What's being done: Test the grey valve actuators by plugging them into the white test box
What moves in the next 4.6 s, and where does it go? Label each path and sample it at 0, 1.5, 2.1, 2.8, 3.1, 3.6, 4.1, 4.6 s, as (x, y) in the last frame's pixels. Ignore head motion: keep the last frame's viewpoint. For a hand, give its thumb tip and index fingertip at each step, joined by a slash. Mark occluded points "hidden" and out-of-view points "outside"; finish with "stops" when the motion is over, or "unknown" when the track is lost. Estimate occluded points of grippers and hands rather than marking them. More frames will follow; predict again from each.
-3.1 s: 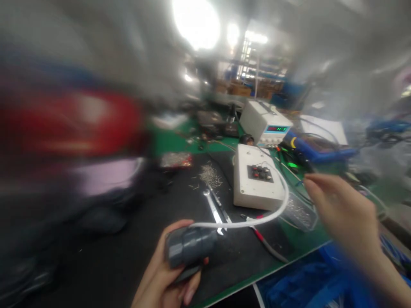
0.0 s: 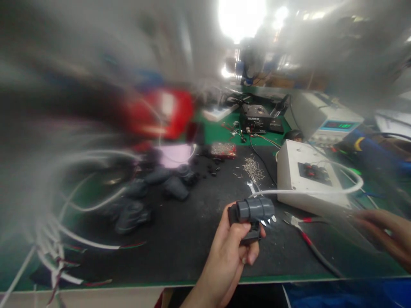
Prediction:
grey valve actuator with white cable: (252, 214) (250, 211) (250, 212) (253, 213) (254, 216) (260, 218) (256, 216) (253, 217)
left hand: (249, 221)/(252, 217) (252, 216)/(257, 217) (249, 219)/(252, 215) (249, 222)/(251, 214) (249, 223)/(248, 209) (252, 223)/(248, 209) (251, 220)/(245, 207) (257, 225)/(246, 205)
right hand: (363, 226)/(360, 223) (327, 239)/(319, 241) (304, 252)/(301, 249) (324, 275)/(301, 254) (327, 274)/(308, 258) (274, 254)/(264, 246) (272, 253)/(261, 239) (300, 242)/(295, 235)

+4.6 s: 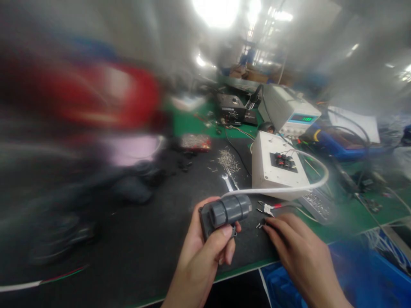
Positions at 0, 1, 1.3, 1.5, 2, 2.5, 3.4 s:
grey valve actuator with white cable: (226, 214) hidden hidden hidden (250, 251) (259, 274) (248, 267)

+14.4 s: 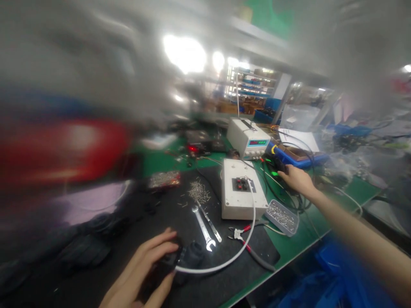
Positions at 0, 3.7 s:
grey valve actuator with white cable: (183, 258) (163, 288)
left hand: (164, 268)/(170, 247) (147, 288)/(149, 262)
right hand: (280, 172)/(286, 173) (248, 174)/(252, 171)

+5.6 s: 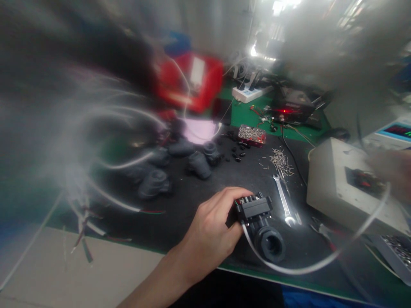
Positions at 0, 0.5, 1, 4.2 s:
left hand: (241, 215)/(253, 198) (239, 215)/(252, 198) (239, 215)/(252, 197) (351, 244)/outside

